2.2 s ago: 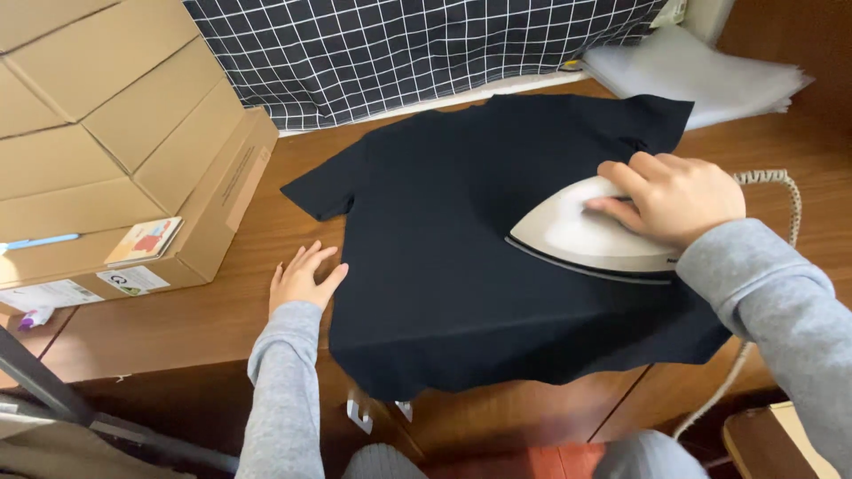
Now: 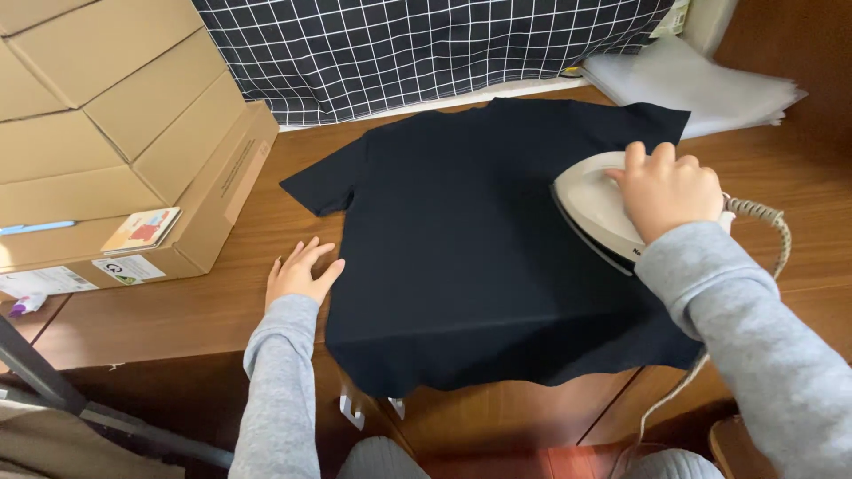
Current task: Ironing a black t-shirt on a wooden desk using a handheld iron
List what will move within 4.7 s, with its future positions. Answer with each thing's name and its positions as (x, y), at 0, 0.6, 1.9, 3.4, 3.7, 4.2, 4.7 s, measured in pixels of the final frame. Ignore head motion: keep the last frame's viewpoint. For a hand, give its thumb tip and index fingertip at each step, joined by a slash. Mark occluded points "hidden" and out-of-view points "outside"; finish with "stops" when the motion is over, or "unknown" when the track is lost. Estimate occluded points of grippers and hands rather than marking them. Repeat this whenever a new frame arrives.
white corded iron: (626, 210) (625, 209) (620, 217) (609, 216) (604, 224) (598, 225) (599, 229)
right hand: (607, 172)/(646, 169) (606, 172)/(644, 170) (600, 176)/(635, 166) (595, 182)/(629, 169) (591, 188)/(622, 173) (583, 190)/(613, 170) (592, 194)/(612, 170)

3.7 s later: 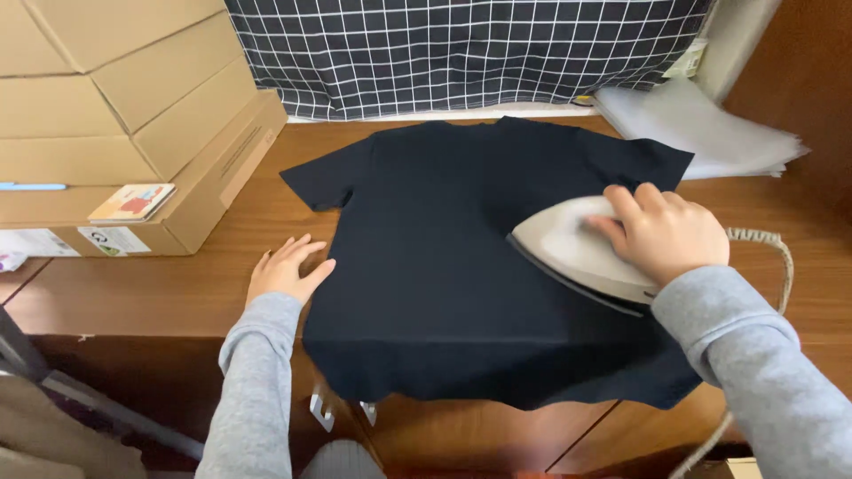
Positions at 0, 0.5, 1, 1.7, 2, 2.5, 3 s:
right hand: (590, 215)/(622, 204) (582, 216)/(614, 200) (590, 221)/(613, 199) (598, 208)/(634, 204) (586, 218)/(612, 199) (600, 210)/(627, 190) (606, 207)/(632, 186)

